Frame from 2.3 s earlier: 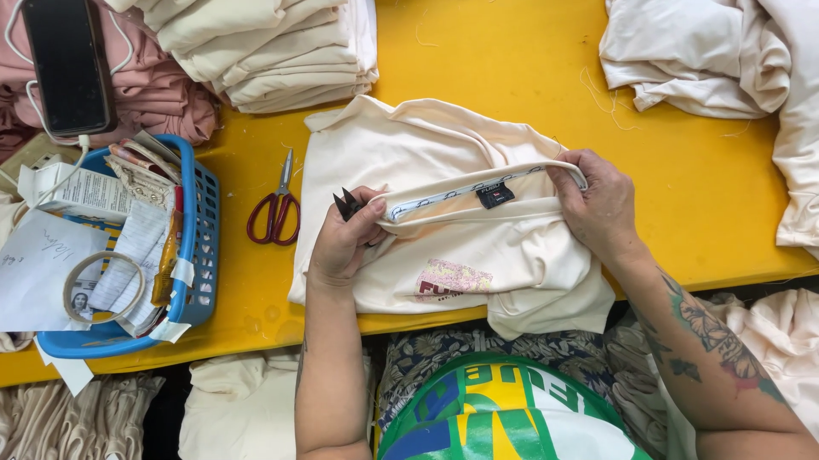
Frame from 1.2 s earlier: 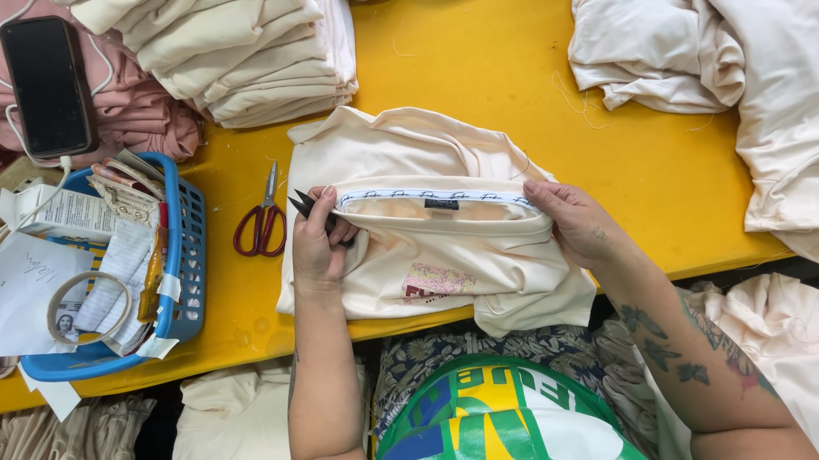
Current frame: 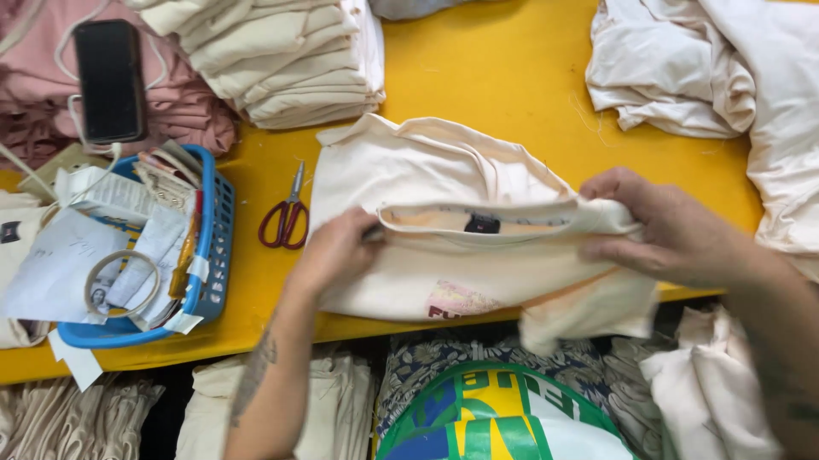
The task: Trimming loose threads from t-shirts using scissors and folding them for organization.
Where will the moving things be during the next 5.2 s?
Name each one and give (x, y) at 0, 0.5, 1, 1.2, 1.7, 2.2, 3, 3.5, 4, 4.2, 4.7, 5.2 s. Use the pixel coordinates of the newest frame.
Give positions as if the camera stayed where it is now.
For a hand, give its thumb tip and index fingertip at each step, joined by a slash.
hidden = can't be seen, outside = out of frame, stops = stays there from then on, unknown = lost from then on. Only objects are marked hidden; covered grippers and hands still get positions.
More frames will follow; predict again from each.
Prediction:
cream FUBU t-shirt: (467, 230) (504, 171) (488, 224) (488, 224) (499, 205) (506, 91) (499, 216) (512, 218) (489, 214) stops
black thread snips: (372, 233) (348, 202) hidden hidden hidden (270, 196) stops
left hand: (369, 233)/(372, 216) (349, 214)/(346, 215) (291, 101)/(242, 74) (299, 173)/(280, 162) (245, 142)/(224, 118) (205, 87)/(207, 82) (444, 181)/(431, 154) (369, 174)/(373, 156) (456, 198)/(447, 183) (487, 205)/(472, 201) (474, 215)/(462, 210) (427, 198)/(419, 185)

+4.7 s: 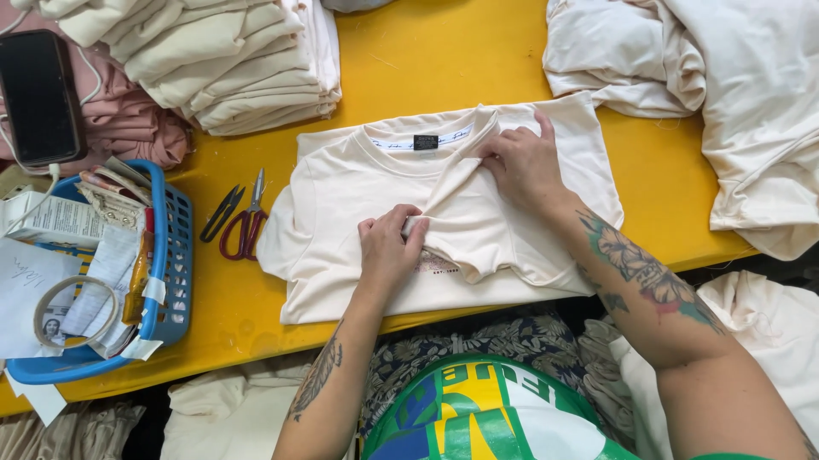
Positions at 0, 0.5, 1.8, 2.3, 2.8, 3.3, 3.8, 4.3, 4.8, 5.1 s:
cream FUBU t-shirt: (445, 215) (443, 216) (446, 207) (463, 206) (455, 219) (451, 218) (453, 216) stops
left hand: (430, 221)/(419, 215) (381, 207)/(373, 193) (301, 202)/(305, 198) (389, 187)/(398, 167) (214, 223)/(212, 214) (375, 249)/(350, 230) (361, 279)/(344, 261) (347, 264)/(340, 258) (343, 242)/(338, 236) (348, 263)/(344, 247)
right hand: (482, 159)/(484, 156) (660, 304)/(660, 304) (440, 182)/(429, 160) (475, 248)/(475, 239) (432, 301)/(434, 297) (429, 323)/(436, 302) (405, 285)/(404, 289) (412, 231)/(393, 232) (426, 193)/(407, 184) (389, 238)/(418, 191)

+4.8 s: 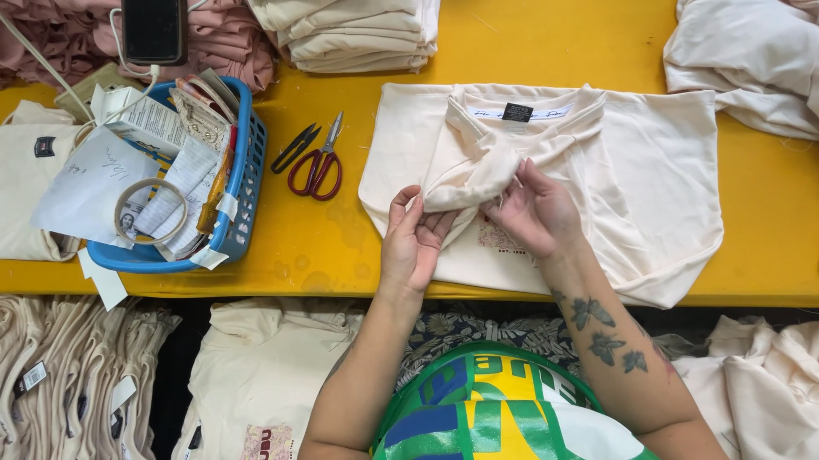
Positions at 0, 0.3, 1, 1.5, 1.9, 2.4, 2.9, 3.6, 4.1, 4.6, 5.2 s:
red-handled scissors: (320, 161) (320, 161) (364, 169) (402, 232) (410, 231) (409, 229) (397, 224) (394, 223) (406, 218) (399, 228) (402, 228)
left hand: (419, 197)/(414, 190) (421, 218)/(419, 202) (373, 199)/(359, 179) (389, 257)/(394, 217) (396, 254)/(403, 219) (390, 252)/(398, 220) (376, 243)/(381, 205) (376, 238)/(381, 202) (388, 232)/(394, 202) (379, 250)/(383, 212) (386, 251)/(389, 220)
right hand: (519, 163)/(496, 151) (471, 200)/(505, 161) (472, 204)/(510, 164) (471, 207)/(503, 167) (465, 213)/(499, 170) (465, 212)/(492, 173) (466, 210)/(490, 172) (466, 211)/(494, 171) (464, 214)/(496, 171) (471, 210)/(498, 170) (472, 209)/(498, 169)

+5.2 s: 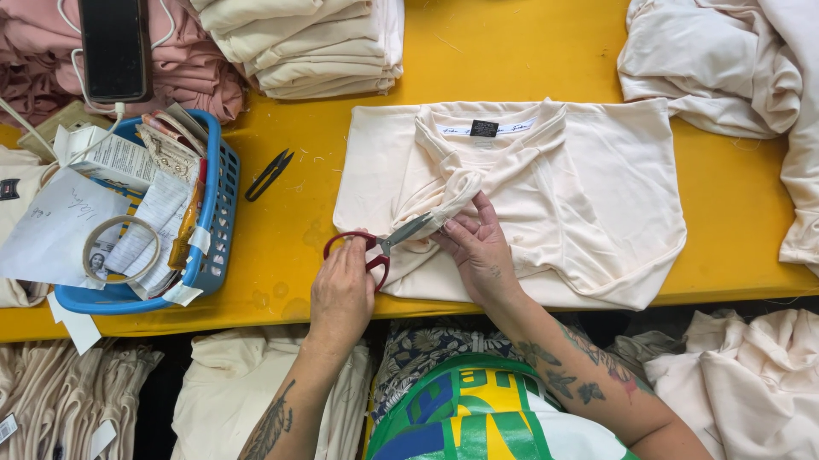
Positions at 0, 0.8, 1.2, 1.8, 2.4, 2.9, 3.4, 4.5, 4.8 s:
red-handled scissors: (377, 248) (378, 242) (380, 240) (375, 252) (383, 251) (380, 249) (387, 246) (294, 228) (294, 228)
left hand: (364, 271)/(365, 240) (361, 267)/(366, 231) (360, 260)/(364, 226) (362, 279)/(363, 241) (368, 283)/(372, 244) (365, 282)/(368, 241) (370, 277)/(374, 239) (408, 267)/(411, 263) (416, 270)/(422, 256)

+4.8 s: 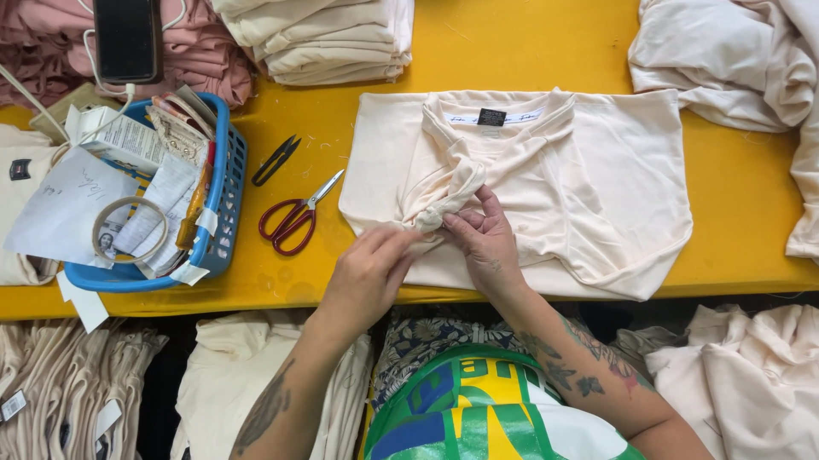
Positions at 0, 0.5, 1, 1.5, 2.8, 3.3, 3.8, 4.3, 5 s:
red-handled scissors: (299, 215) (299, 215) (302, 213) (326, 203) (318, 219) (296, 221) stops
left hand: (420, 259)/(426, 245) (414, 267)/(416, 266) (289, 225)/(276, 217) (333, 225)/(320, 207) (315, 247)/(305, 218) (415, 230)/(423, 210) (396, 239)/(400, 215) (406, 243)/(405, 234) (291, 178)/(289, 159)
right hand: (447, 217)/(469, 179) (446, 215)/(464, 179) (439, 224)/(464, 177) (443, 219)/(465, 178) (448, 224)/(471, 185) (448, 238)/(473, 187) (403, 272)/(401, 246) (413, 232)/(411, 230) (420, 229)/(432, 201)

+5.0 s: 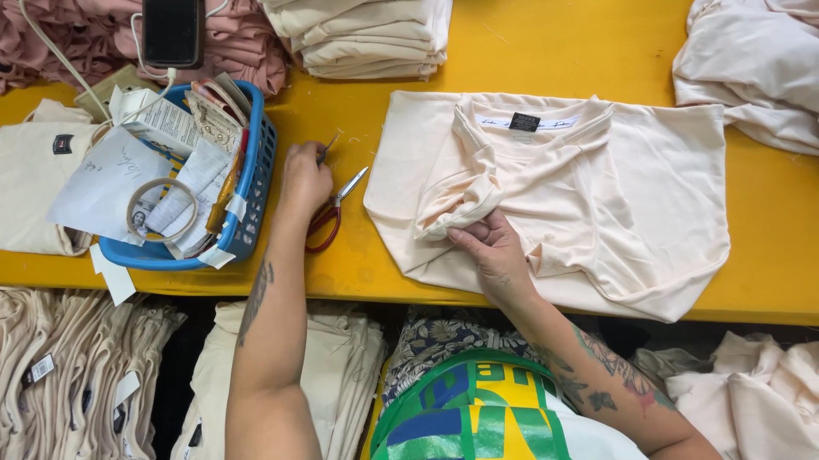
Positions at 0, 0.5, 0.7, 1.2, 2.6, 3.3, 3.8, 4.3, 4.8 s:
black thread snips: (322, 153) (432, 234) (435, 230) (436, 228) (432, 229) (421, 225) (437, 231) (442, 231) (437, 225)
left hand: (322, 168)/(322, 149) (428, 242)/(440, 209) (428, 238)/(442, 206) (425, 236)/(443, 207) (423, 238)/(437, 206) (418, 234)/(424, 198) (435, 243)/(441, 209) (443, 242)/(452, 209) (434, 236)/(447, 207)
right hand: (448, 227)/(462, 200) (448, 227)/(463, 200) (447, 228)/(461, 205) (444, 228)/(459, 210) (440, 231)/(458, 214) (462, 222)/(481, 198) stops

